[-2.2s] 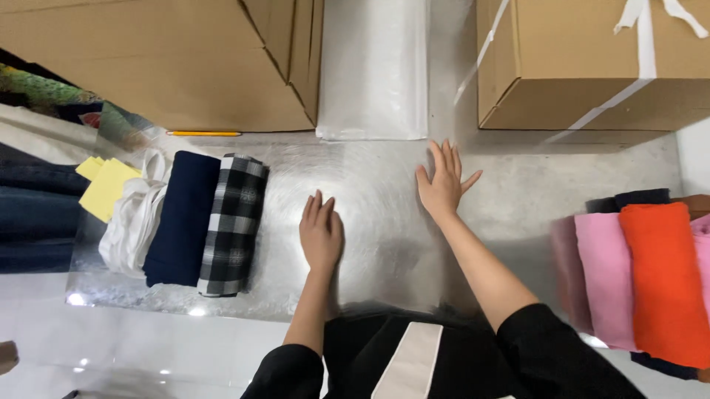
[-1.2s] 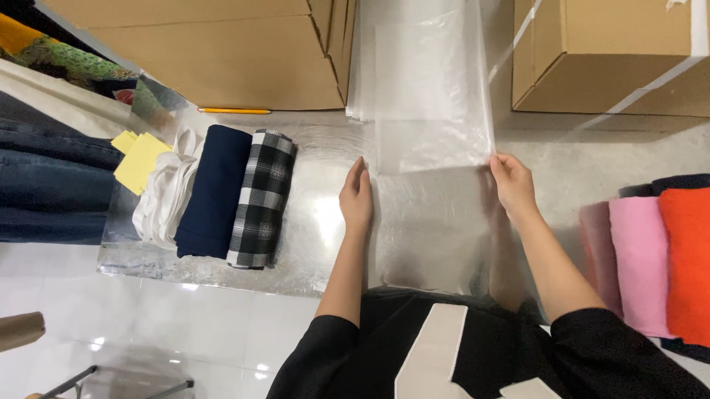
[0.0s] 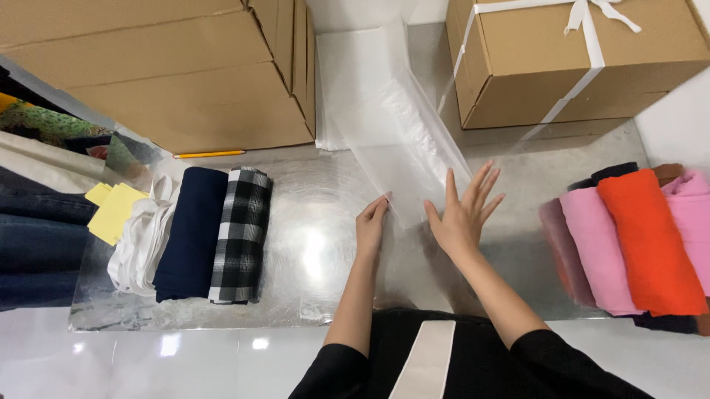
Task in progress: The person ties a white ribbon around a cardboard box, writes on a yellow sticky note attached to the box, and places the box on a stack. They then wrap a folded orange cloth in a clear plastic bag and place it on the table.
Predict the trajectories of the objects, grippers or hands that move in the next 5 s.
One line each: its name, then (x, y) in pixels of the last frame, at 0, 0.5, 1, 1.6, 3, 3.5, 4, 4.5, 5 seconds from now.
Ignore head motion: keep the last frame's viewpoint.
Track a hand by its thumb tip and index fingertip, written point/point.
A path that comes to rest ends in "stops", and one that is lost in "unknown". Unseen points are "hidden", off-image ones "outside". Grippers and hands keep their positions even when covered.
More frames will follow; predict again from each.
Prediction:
clear plastic bag: (405, 150) (408, 144) (407, 147) (418, 154) (396, 157) (390, 155) (390, 177) (401, 185) (401, 185)
rolled orange cloth: (651, 244) (651, 244) (651, 244) (651, 244) (651, 244) (651, 244) (651, 244) (644, 228) (644, 230)
left hand: (386, 201)/(387, 197) (390, 208)/(386, 195) (384, 200)/(380, 186) (366, 181)/(363, 181) (396, 249)/(395, 228) (404, 260)/(395, 238) (400, 287)/(397, 266) (436, 302)/(432, 277) (685, 302)/(640, 251)
right hand: (428, 202)/(452, 171) (384, 195)/(387, 179) (405, 186)/(403, 181) (480, 138)/(477, 134) (479, 222)/(491, 204) (488, 234)/(488, 215) (491, 266)/(487, 254) (644, 283)/(676, 274) (635, 282)/(680, 245)

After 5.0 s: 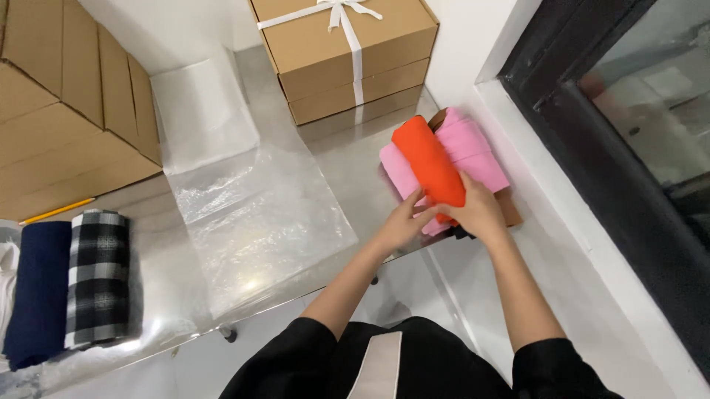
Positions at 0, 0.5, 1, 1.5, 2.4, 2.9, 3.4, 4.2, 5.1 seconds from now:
clear plastic bag: (253, 191) (253, 191) (253, 191) (253, 191) (270, 183) (266, 187) (263, 192) (244, 196) (243, 206)
rolled orange cloth: (429, 166) (422, 173) (339, 211) (273, 192) (316, 242) (321, 239) (294, 267) (262, 275) (287, 210)
left hand: (444, 207)/(424, 182) (427, 184)/(410, 174) (272, 200)/(266, 210) (202, 220)/(230, 221) (255, 294)/(251, 280) (243, 297)/(242, 292) (227, 291)/(237, 280) (204, 291)/(195, 251) (229, 300)/(231, 270)
right hand: (427, 207)/(453, 170) (435, 215)/(444, 182) (377, 242)/(363, 208) (340, 186)/(299, 189) (300, 223)/(309, 229) (302, 230)/(320, 228) (276, 295)/(278, 249) (226, 270)/(247, 236) (288, 204)/(297, 181)

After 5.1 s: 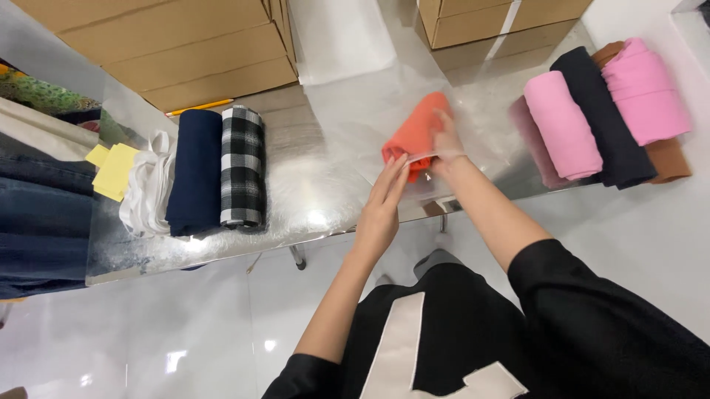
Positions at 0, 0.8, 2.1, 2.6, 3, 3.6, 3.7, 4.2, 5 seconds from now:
clear plastic bag: (383, 122) (405, 146) (377, 166) (422, 166) (429, 169) (419, 165) (417, 162) (416, 161) (409, 152)
rolled orange cloth: (417, 135) (413, 129) (373, 110) (427, 112) (424, 108) (396, 95) (392, 92) stops
left hand: (390, 198)/(410, 165) (357, 195)/(356, 203) (325, 212)/(327, 224) (348, 190)/(353, 199) (375, 182)/(355, 183) (364, 190)/(346, 193) (370, 188)/(348, 192) (370, 204)/(366, 214) (364, 200)/(368, 208)
right hand: (429, 125)/(438, 105) (411, 174)/(407, 143) (395, 146)/(389, 105) (435, 157)/(444, 114) (406, 152)/(403, 122) (399, 135)/(397, 98) (394, 126)/(393, 93) (386, 132)/(386, 105) (479, 216)/(473, 205)

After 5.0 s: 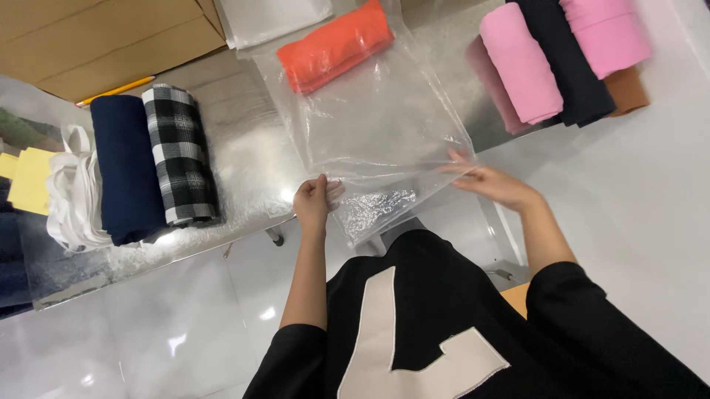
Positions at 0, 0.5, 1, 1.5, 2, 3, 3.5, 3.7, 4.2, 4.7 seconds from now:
clear plastic bag: (368, 116) (366, 125) (369, 132) (371, 114) (371, 110) (364, 103) (368, 102) (370, 103) (372, 101) (371, 108)
rolled orange cloth: (335, 47) (335, 47) (337, 43) (344, 30) (338, 27) stops
left hand: (326, 176)/(332, 184) (279, 169)/(253, 157) (339, 108)/(319, 79) (340, 89)/(325, 69) (329, 96)/(315, 76) (324, 179)/(309, 159) (327, 181)/(310, 160) (328, 183)/(310, 162) (319, 165)/(288, 144) (290, 120)/(287, 123)
right hand: (447, 179)/(440, 166) (444, 93)/(448, 81) (360, 96)/(355, 63) (372, 75)/(368, 52) (360, 111)/(355, 88) (467, 168)/(468, 169) (414, 188)/(415, 193) (438, 168)/(451, 168) (450, 97)/(459, 87) (427, 77)/(433, 76)

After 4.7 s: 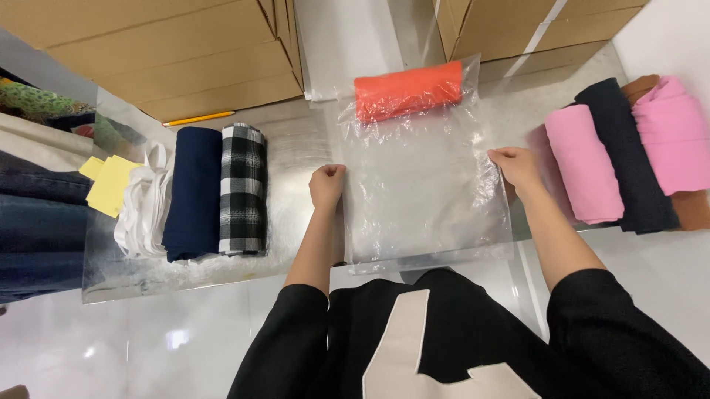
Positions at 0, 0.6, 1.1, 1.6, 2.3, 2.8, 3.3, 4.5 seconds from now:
clear plastic bag: (422, 166) (423, 94) (417, 141) (410, 186) (416, 207) stops
rolled orange cloth: (408, 91) (416, 71) (412, 118) (408, 161) (413, 182) stops
left hand: (344, 167)/(341, 169) (330, 60)/(330, 70) (329, 161)/(326, 170) (336, 232)/(330, 241) (412, 206)/(407, 174) (402, 226)/(404, 196) (396, 227)/(402, 205) (342, 204)/(326, 186)
right hand: (485, 150)/(489, 149) (524, 41)/(523, 47) (516, 162)/(516, 164) (491, 227)/(497, 231) (425, 203)/(429, 168) (389, 236)/(383, 214) (415, 241)/(411, 216) (491, 190)/(495, 182)

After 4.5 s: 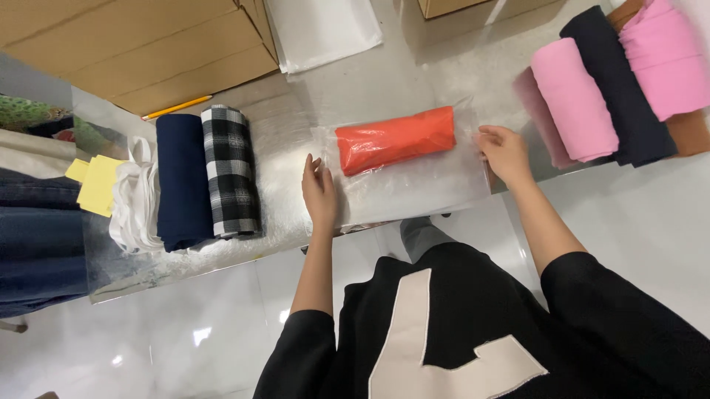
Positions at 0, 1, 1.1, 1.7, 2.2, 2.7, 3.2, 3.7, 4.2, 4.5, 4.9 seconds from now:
clear plastic bag: (402, 164) (404, 162) (404, 161) (405, 166) (405, 164) (410, 166) (404, 163) (407, 158) (407, 104) (412, 145) (413, 144)
rolled orange cloth: (395, 140) (399, 137) (401, 137) (400, 140) (401, 140) (405, 141) (402, 140) (401, 135) (406, 95) (411, 138) (412, 138)
left hand: (327, 172)/(309, 155) (322, 158)/(322, 162) (322, 159)/(319, 163) (336, 206)/(323, 200) (332, 178)/(322, 179) (332, 170)/(327, 175) (328, 172)/(329, 177) (325, 164)/(330, 170) (318, 126)/(323, 136) (332, 172)/(334, 179) (337, 170)/(336, 175)
right hand: (475, 138)/(478, 130) (481, 152)/(485, 150) (481, 158)/(483, 155) (498, 178)/(504, 166) (483, 164)/(487, 157) (485, 162)/(491, 158) (479, 149)/(480, 150) (483, 135)/(481, 143) (500, 102)/(502, 106) (496, 144)/(493, 148) (497, 142)/(494, 146)

